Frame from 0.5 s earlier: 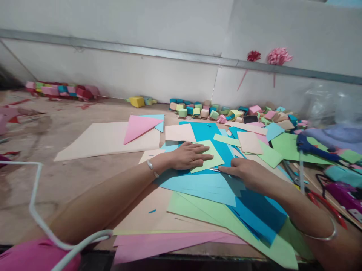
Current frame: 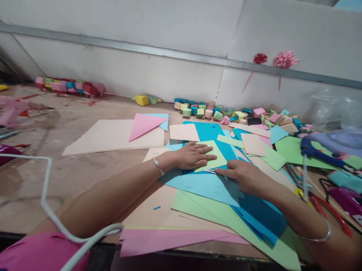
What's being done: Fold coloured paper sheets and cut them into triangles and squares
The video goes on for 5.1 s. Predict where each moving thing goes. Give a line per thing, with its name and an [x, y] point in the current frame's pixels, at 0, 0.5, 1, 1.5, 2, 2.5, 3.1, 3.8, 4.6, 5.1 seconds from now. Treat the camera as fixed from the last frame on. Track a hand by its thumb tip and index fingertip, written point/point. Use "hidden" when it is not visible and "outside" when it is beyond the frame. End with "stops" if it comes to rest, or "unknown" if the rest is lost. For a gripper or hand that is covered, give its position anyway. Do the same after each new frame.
craft knife with black handle: [218, 172] [218, 172] [251, 155] [247, 162] [248, 164] [242, 166] [224, 171] [211, 182] [224, 186] [224, 186]
light green paper square: [210, 156] [211, 156] [211, 156] [211, 155] [210, 155] [211, 155] [212, 155] [211, 156] [219, 144] [191, 131]
left hand: [209, 164]/[218, 158] [209, 163]/[217, 158] [210, 162]/[218, 154] [209, 163]/[215, 159] [208, 164]/[213, 160] [208, 164]/[212, 160] [207, 162]/[215, 157] [206, 163]/[218, 158] [203, 155]/[204, 157] [206, 163]/[207, 165]
right hand: [233, 174]/[215, 171] [242, 175]/[217, 171] [259, 159]/[250, 158] [263, 168]/[253, 170] [263, 169]/[252, 171] [254, 169]/[244, 171] [234, 172]/[225, 174] [225, 180]/[215, 182] [222, 144]/[230, 143] [170, 119]/[173, 116]

